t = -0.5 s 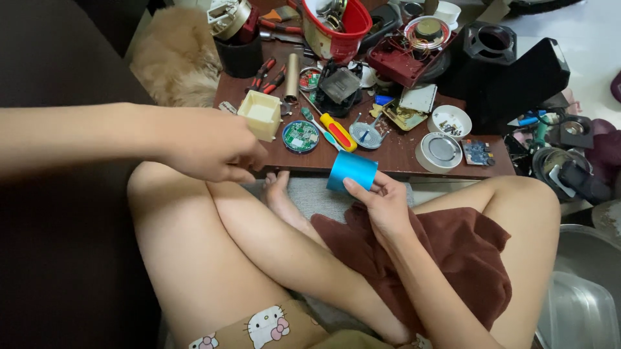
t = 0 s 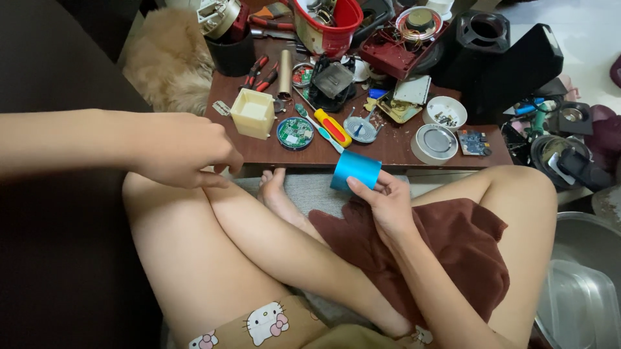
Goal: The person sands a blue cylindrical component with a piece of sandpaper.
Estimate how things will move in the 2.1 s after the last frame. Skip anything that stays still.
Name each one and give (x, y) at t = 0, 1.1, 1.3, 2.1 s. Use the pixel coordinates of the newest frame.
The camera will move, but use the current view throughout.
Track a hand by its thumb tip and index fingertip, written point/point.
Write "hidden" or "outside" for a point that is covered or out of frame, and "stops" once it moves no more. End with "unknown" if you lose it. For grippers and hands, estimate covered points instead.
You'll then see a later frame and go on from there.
blue metal cylinder: (356, 173) (303, 167) (320, 167) (330, 171)
left hand: (219, 188)/(232, 175) (271, 162)/(269, 161) (247, 176)/(249, 173) (260, 183)/(257, 182)
right hand: (352, 183)/(353, 170) (301, 193)/(300, 170) (316, 189)/(318, 169) (325, 195)/(327, 176)

